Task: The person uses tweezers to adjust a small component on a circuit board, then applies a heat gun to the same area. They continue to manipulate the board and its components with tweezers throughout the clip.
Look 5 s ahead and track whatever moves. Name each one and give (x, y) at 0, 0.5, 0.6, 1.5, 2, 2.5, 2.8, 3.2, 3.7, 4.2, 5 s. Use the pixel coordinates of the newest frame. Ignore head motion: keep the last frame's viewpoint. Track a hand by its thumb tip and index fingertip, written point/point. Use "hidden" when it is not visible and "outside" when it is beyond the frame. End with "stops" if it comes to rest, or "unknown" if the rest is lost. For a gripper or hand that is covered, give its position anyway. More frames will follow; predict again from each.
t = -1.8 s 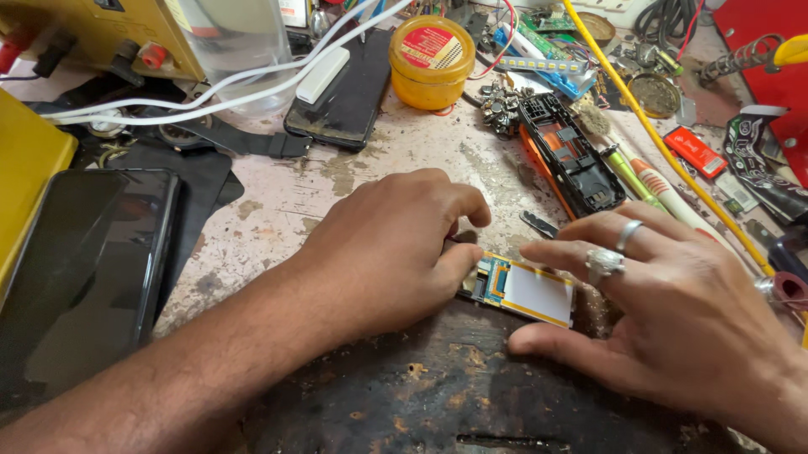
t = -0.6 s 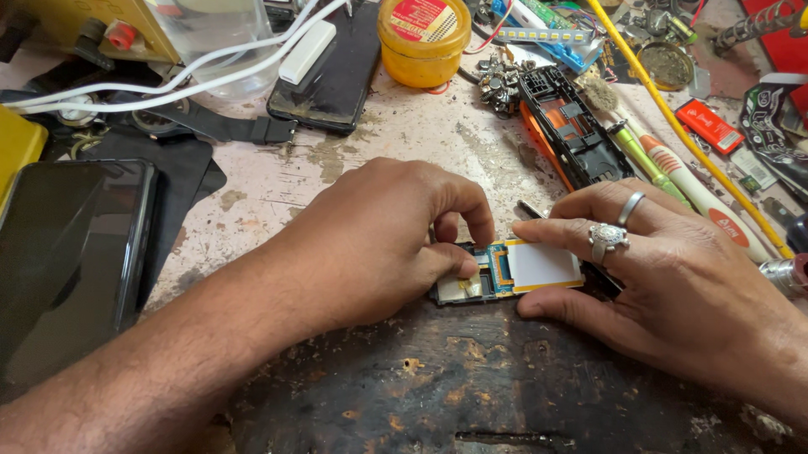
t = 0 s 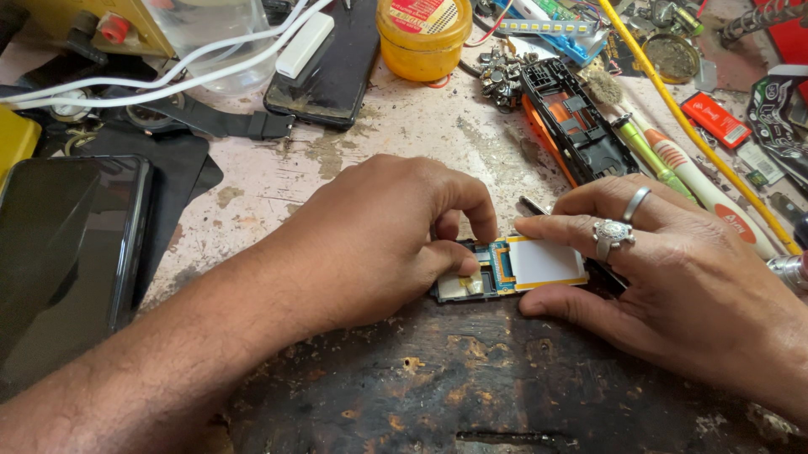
phone circuit board with white display: (509, 269) (509, 268) (508, 268) (508, 268) (506, 267) (505, 284) (517, 242) (534, 206) (537, 203) (536, 201) (523, 173)
left hand: (472, 274)/(479, 245) (469, 271)/(476, 242) (472, 271)/(479, 242) (472, 273)/(471, 246) (464, 253)/(459, 252) (496, 270)/(443, 276) (506, 297)/(526, 260) (508, 259)/(523, 233) (503, 253)/(532, 237) (505, 255)/(538, 242) (494, 235)/(514, 215)
right hand: (534, 313)/(525, 227) (533, 312)/(523, 230) (532, 312)/(522, 229) (531, 313)/(522, 229) (533, 308)/(520, 224) (537, 295)/(519, 222) (546, 266)/(527, 183) (531, 266)/(540, 220) (539, 244)/(530, 232) (564, 260)/(525, 240) (537, 244)/(544, 190)

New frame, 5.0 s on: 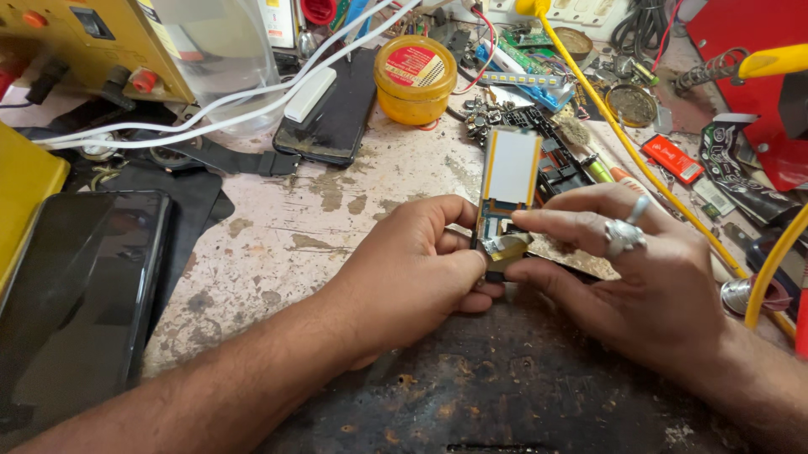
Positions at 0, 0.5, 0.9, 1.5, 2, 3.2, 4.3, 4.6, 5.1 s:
phone circuit board with white display: (506, 206) (504, 211) (507, 211) (503, 210) (489, 220) (493, 293) (490, 275) stops
black tweezers: (571, 269) (571, 269) (571, 269) (571, 269) (571, 269) (646, 205) (622, 318) stops
left hand: (481, 262)/(500, 243) (482, 268)/(507, 246) (491, 264)/(504, 244) (491, 265)/(515, 240) (490, 250)/(480, 239) (454, 284)/(445, 264) (451, 272)/(452, 254) (449, 275)/(451, 256) (455, 273)/(451, 258)
right hand: (521, 270)/(525, 221) (535, 264)/(516, 245) (542, 264)/(515, 252) (527, 269)/(510, 260) (542, 270)/(539, 247) (617, 223)/(645, 184) (531, 316)/(536, 292) stops

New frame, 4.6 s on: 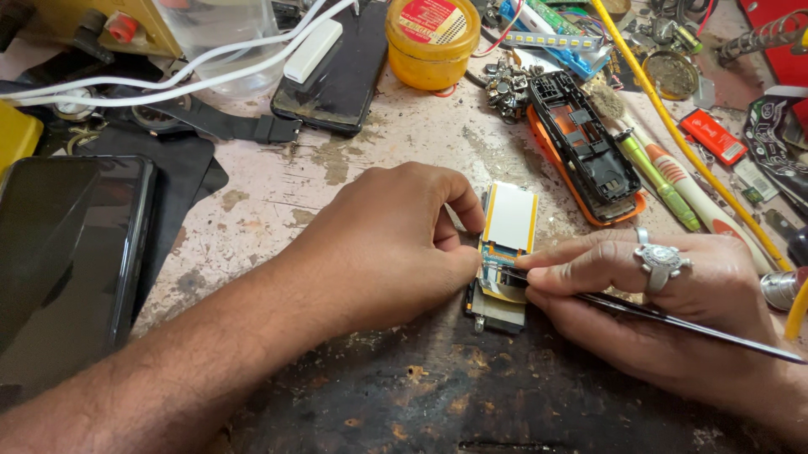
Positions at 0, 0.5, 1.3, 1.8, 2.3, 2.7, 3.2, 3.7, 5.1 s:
phone circuit board with white display: (505, 256) (507, 256) (506, 256) (506, 255) (505, 257) (504, 257) (498, 250) (489, 219) (461, 233)
black tweezers: (656, 317) (655, 320) (655, 304) (655, 306) (658, 319) (653, 327) (776, 256) (577, 290) (575, 303)
left hand: (461, 257)/(462, 237) (467, 255)/(462, 238) (463, 253)/(466, 239) (465, 251)/(463, 238) (462, 264)/(457, 260) (460, 264)/(457, 254) (546, 307)/(464, 224) (455, 304)/(454, 268) (398, 273)/(410, 232)
right hand: (545, 304)/(547, 278) (544, 301)/(551, 278) (542, 298)/(555, 276) (543, 295)/(558, 273) (540, 301)/(558, 281) (538, 305)/(558, 289) (631, 238)/(635, 221) (603, 335)/(600, 280) (691, 222)/(691, 205)

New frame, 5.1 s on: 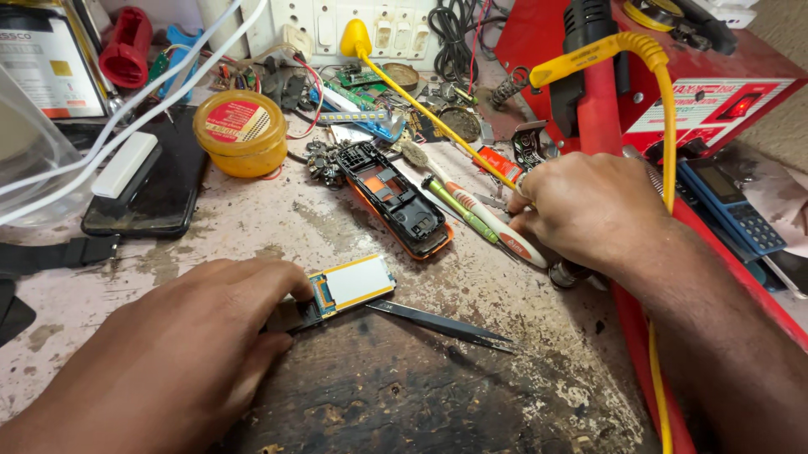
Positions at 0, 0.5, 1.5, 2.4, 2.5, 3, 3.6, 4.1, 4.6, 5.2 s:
phone circuit board with white display: (333, 291) (333, 290) (331, 290) (327, 294) (327, 294) (327, 294) (327, 294) (333, 292) (345, 285) (369, 318)
thin metal blade piece: hidden hidden hidden (509, 147) (497, 181) hidden hidden hidden hidden hidden
small razor blade piece: hidden hidden hidden (481, 201) (481, 201) (479, 200) (468, 191) (457, 182) (440, 221) (420, 265)
white and orange toothbrush: (476, 208) (475, 218) (471, 220) (471, 220) (471, 220) (471, 220) (469, 225) (441, 210) stops
left hand: (281, 348)/(287, 304) (278, 346)/(281, 277) (279, 344)/(285, 275) (304, 354)/(264, 265) (307, 360)/(267, 267) (308, 364)/(273, 263) (315, 363)/(275, 261) (305, 348)/(287, 265) (314, 330)/(303, 253) (315, 343)/(325, 272)
right hand: (519, 229)/(518, 215) (503, 236)/(517, 211) (495, 215)/(509, 204) (518, 149)/(498, 125) (502, 162)/(488, 149) (481, 209)/(490, 192) (481, 225)/(488, 192) (482, 168)/(471, 167) (450, 283)/(438, 289) (455, 274)/(444, 258)

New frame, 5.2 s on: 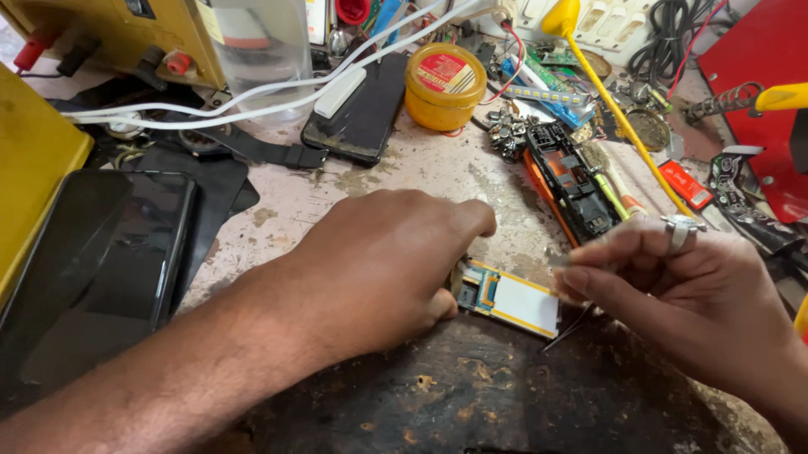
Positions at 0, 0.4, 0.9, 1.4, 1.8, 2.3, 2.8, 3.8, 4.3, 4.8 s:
phone circuit board with white display: (497, 295) (501, 299) (500, 283) (497, 302) (495, 304) (492, 306) stops
small razor blade piece: (558, 261) (500, 255) (508, 271) (496, 276) (492, 275) (486, 279) stops
left hand: (441, 300)/(468, 237) (461, 330)/(455, 265) (492, 324)/(447, 273) (464, 274)/(472, 285) (465, 270)/(466, 288) (469, 269)/(470, 280) (476, 269)/(472, 276) (451, 275)/(468, 286) stops
right hand: (589, 282)/(579, 262) (527, 268)/(523, 250) (533, 279)/(535, 264) (519, 291)/(516, 274) (515, 292)/(512, 275) (508, 288)/(506, 273) (513, 290)/(509, 274) stops

